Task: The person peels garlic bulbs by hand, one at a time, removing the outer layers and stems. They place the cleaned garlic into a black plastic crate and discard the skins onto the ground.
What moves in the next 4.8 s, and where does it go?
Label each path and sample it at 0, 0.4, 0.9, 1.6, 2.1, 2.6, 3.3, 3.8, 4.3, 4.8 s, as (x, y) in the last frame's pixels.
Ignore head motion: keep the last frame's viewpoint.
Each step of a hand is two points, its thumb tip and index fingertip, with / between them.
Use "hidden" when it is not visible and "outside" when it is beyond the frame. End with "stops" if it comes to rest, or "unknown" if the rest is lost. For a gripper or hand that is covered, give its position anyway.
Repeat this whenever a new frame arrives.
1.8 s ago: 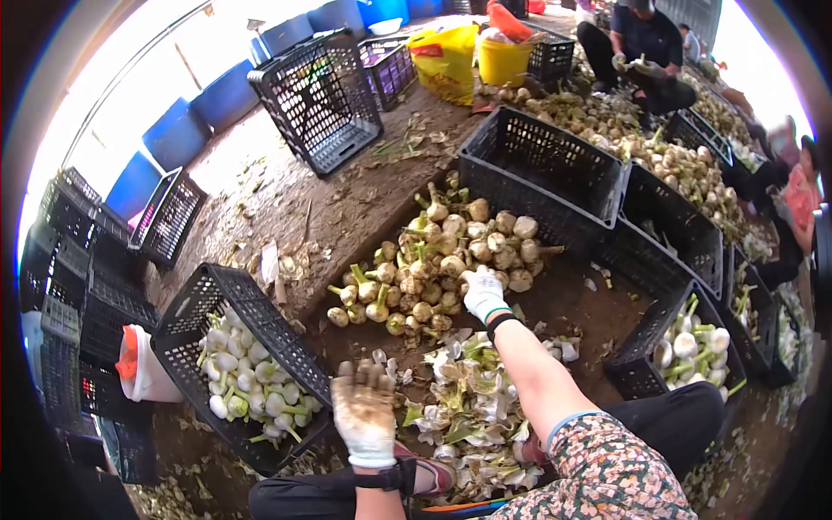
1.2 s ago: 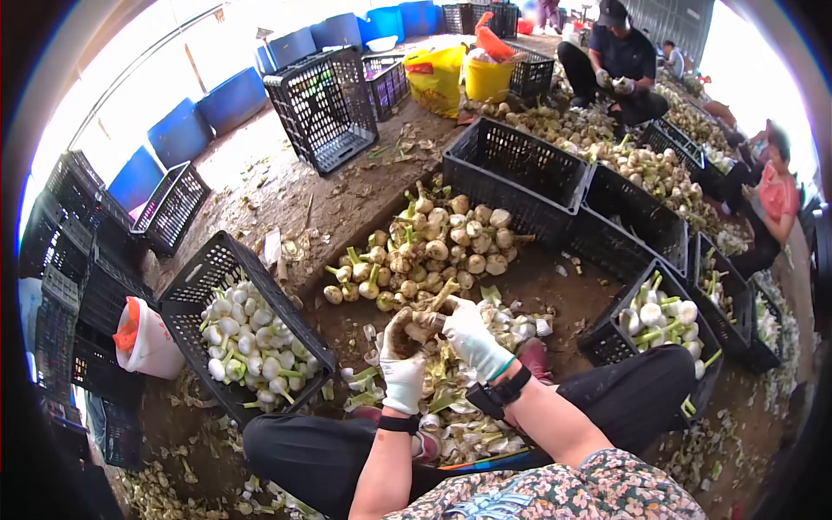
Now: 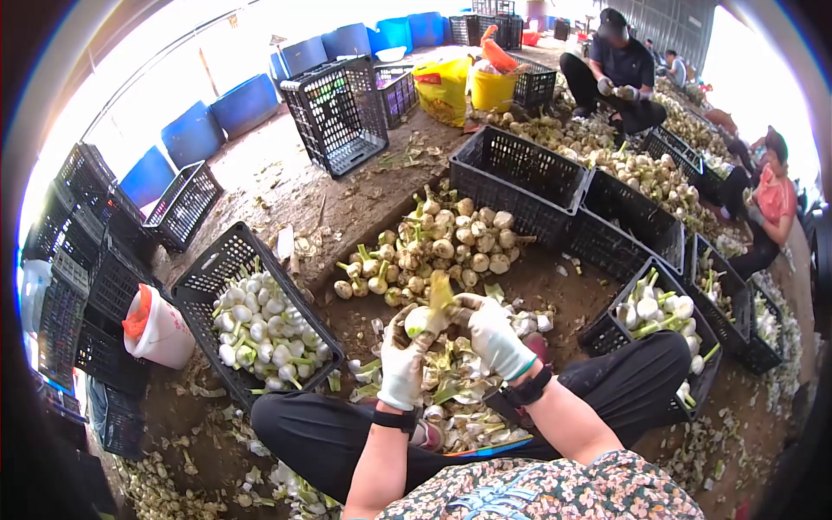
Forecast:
garlic bulb: (421, 322) (426, 329) (406, 332) hidden hidden hidden hidden hidden hidden hidden
garlic bulb: hidden hidden hidden (440, 284) (407, 294) (410, 312) (392, 327) (398, 335) (376, 325) (285, 287)
left hand: (426, 328)/(415, 306) (442, 344)/(420, 304) (411, 324)/(398, 306) (279, 316)/(301, 288) (419, 309)/(393, 283) (420, 327)/(395, 296) (403, 341)/(385, 302) (414, 345)/(391, 302) (354, 319)/(365, 304) (266, 305)/(283, 282)
right hand: (451, 308)/(447, 304) (447, 322)/(443, 309) (432, 329)/(431, 318) (440, 292)/(436, 281) (423, 268)/(417, 272) (427, 310)/(420, 296) (455, 296)/(451, 289) (416, 325)/(416, 316) (425, 299)/(429, 287) (434, 307)/(432, 300)

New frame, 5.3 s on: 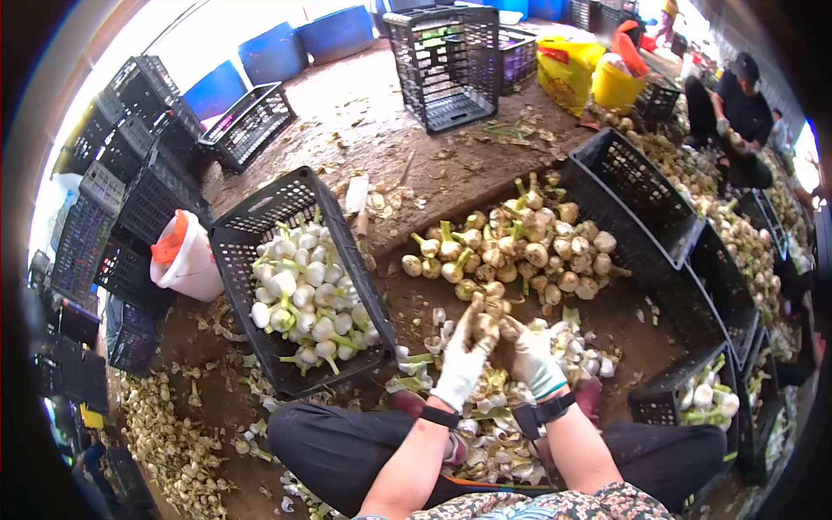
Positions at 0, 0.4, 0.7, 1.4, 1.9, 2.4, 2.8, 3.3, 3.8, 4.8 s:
garlic bulb: (487, 318) (482, 348) (479, 359) (476, 361) (481, 364) (478, 361) (461, 371) (464, 381) (458, 373) hidden
left hand: (493, 337)/(477, 302) (503, 369)/(482, 335) (496, 392)/(477, 349) (489, 392)/(469, 355) (479, 393)/(469, 358) (487, 394)/(469, 350) (482, 411)/(457, 351) (490, 412)/(476, 362) (468, 384)/(446, 353) (413, 314)/(408, 297)
right hand: (505, 324)/(497, 314) (490, 361)/(490, 339) (499, 370)/(493, 357) (496, 381)/(484, 367) (503, 387)/(498, 367) (510, 384)/(498, 375) (522, 374)/(526, 350) (504, 399)/(500, 387) (491, 395)/(497, 381) (493, 295)/(494, 286)

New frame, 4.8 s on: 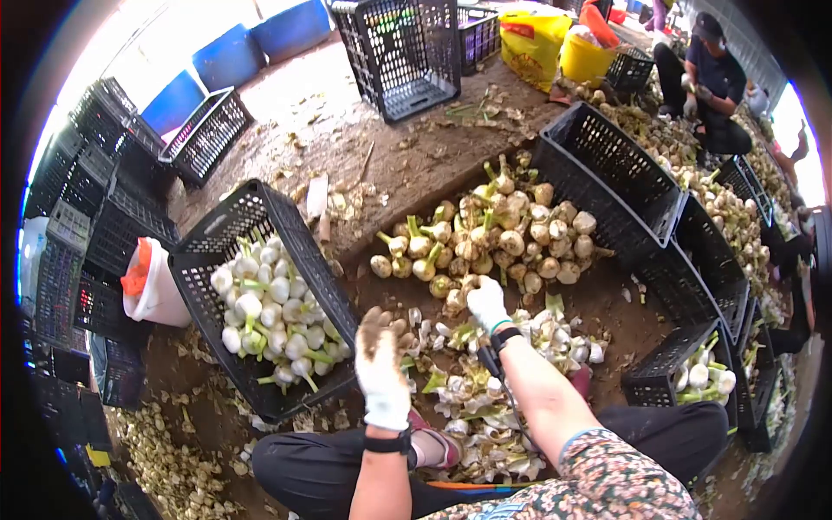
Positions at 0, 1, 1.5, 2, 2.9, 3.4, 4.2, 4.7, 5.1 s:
garlic bulb: (468, 289) (466, 413) (460, 417) (452, 404) (454, 408) (456, 413) (466, 417) (461, 417) (460, 423)
left hand: (380, 331)/(374, 312) (479, 423)/(460, 395) (475, 423)/(460, 401) (469, 418)/(444, 382) (467, 418)/(451, 399) (463, 423)/(443, 378) (470, 426)/(454, 403) (465, 424)/(450, 408) (472, 430)/(453, 409)
right hand: (469, 291)/(469, 281) (482, 413)/(470, 398) (483, 413)/(467, 394) (483, 398)/(467, 380) (482, 414)/(474, 396) (484, 418)/(476, 398) (481, 414)/(467, 387) (486, 418)/(475, 385) (492, 436)/(483, 407)

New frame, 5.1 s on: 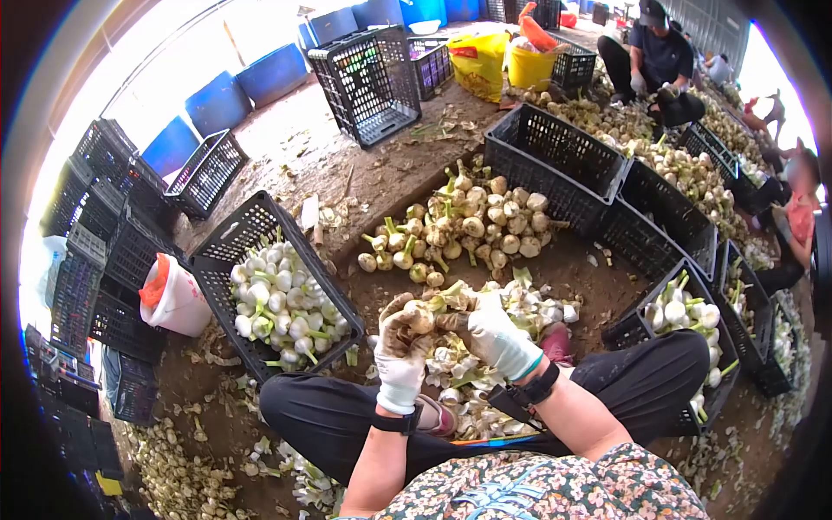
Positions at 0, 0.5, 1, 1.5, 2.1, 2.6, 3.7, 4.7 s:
garlic bulb: (417, 318) (420, 314) (424, 320) (427, 318) (442, 322) hidden (434, 329) (421, 323)
left hand: (432, 333)/(411, 310) (429, 331)/(408, 305) (427, 326)/(411, 302) (443, 330)/(415, 302) (450, 338)/(443, 304) (464, 329)/(457, 318) (442, 337)/(430, 310) (433, 328)/(410, 304)
right hand: (441, 321)/(431, 300) (457, 324)/(433, 304) (453, 310)/(446, 300) (453, 319)/(453, 311) (464, 317)/(459, 304) (469, 323)/(463, 313) (455, 323)/(453, 313) (448, 324)/(445, 307)

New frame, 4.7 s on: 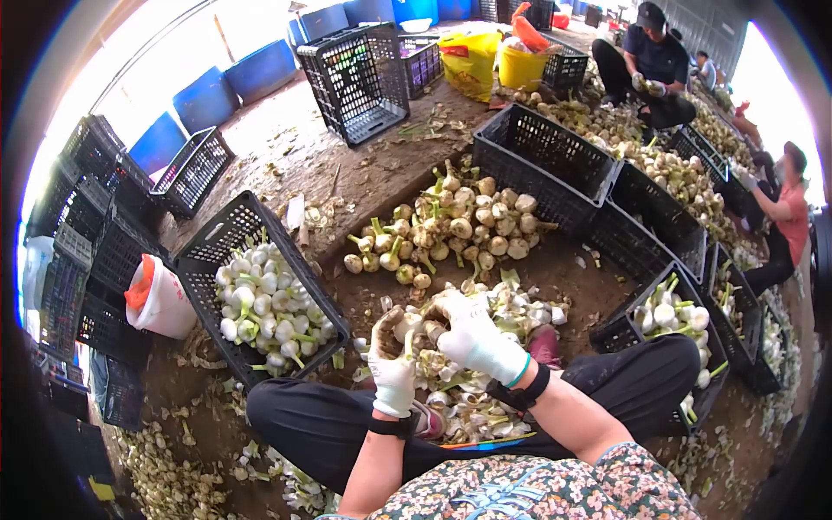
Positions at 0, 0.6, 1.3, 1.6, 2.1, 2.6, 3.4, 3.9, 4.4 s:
garlic bulb: (410, 329) (408, 327) (309, 279) hidden hidden hidden hidden hidden hidden
garlic bulb: (421, 281) (421, 281) (421, 281) (419, 276) (417, 289) (417, 308) (428, 318) (430, 325) (449, 331)
left hand: (421, 334)/(397, 309) (413, 328)/(394, 311) (291, 303)/(304, 282) (339, 298)/(347, 290) (419, 308)/(398, 281) (426, 319)/(400, 290) (426, 318)/(419, 294) (445, 336)/(429, 299) (460, 341)/(456, 310)
right hand: (437, 330)/(434, 313) (433, 329)/(432, 315) (454, 308)/(455, 302) (419, 281)/(418, 273) (408, 287)/(409, 277) (437, 309)/(426, 293) (454, 317)/(447, 302) (470, 310)/(467, 290) (465, 328)/(462, 311)

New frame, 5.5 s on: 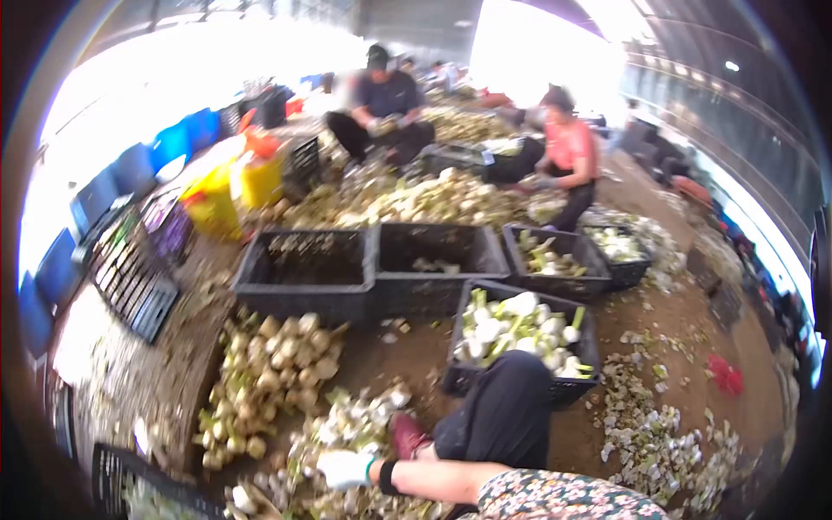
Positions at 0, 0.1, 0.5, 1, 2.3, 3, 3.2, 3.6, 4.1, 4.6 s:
garlic bulb: (242, 498) (181, 500) hidden hidden hidden hidden hidden hidden hidden hidden
garlic bulb: (256, 447) (256, 447) (253, 446) (261, 467) (280, 476) (280, 494) (278, 499) (293, 499) (272, 495) (246, 503)
left hand: (227, 495)/(224, 487) (183, 519)/(180, 489) (202, 508)/(201, 498) (273, 472)/(241, 460) (301, 488)/(262, 468) outside/(255, 480) (305, 511)/(248, 480) (315, 505)/(267, 478) (247, 506)/(242, 487) (222, 512)/(221, 499)
right hand: (327, 479)/(330, 477) (322, 477)/(317, 477) (251, 452)/(246, 448) (253, 457)/(249, 451) (300, 474)/(290, 464) (308, 422)/(298, 416) (296, 473)/(280, 453) (298, 491)/(291, 487) (287, 466)/(281, 459) (304, 461)/(300, 457)

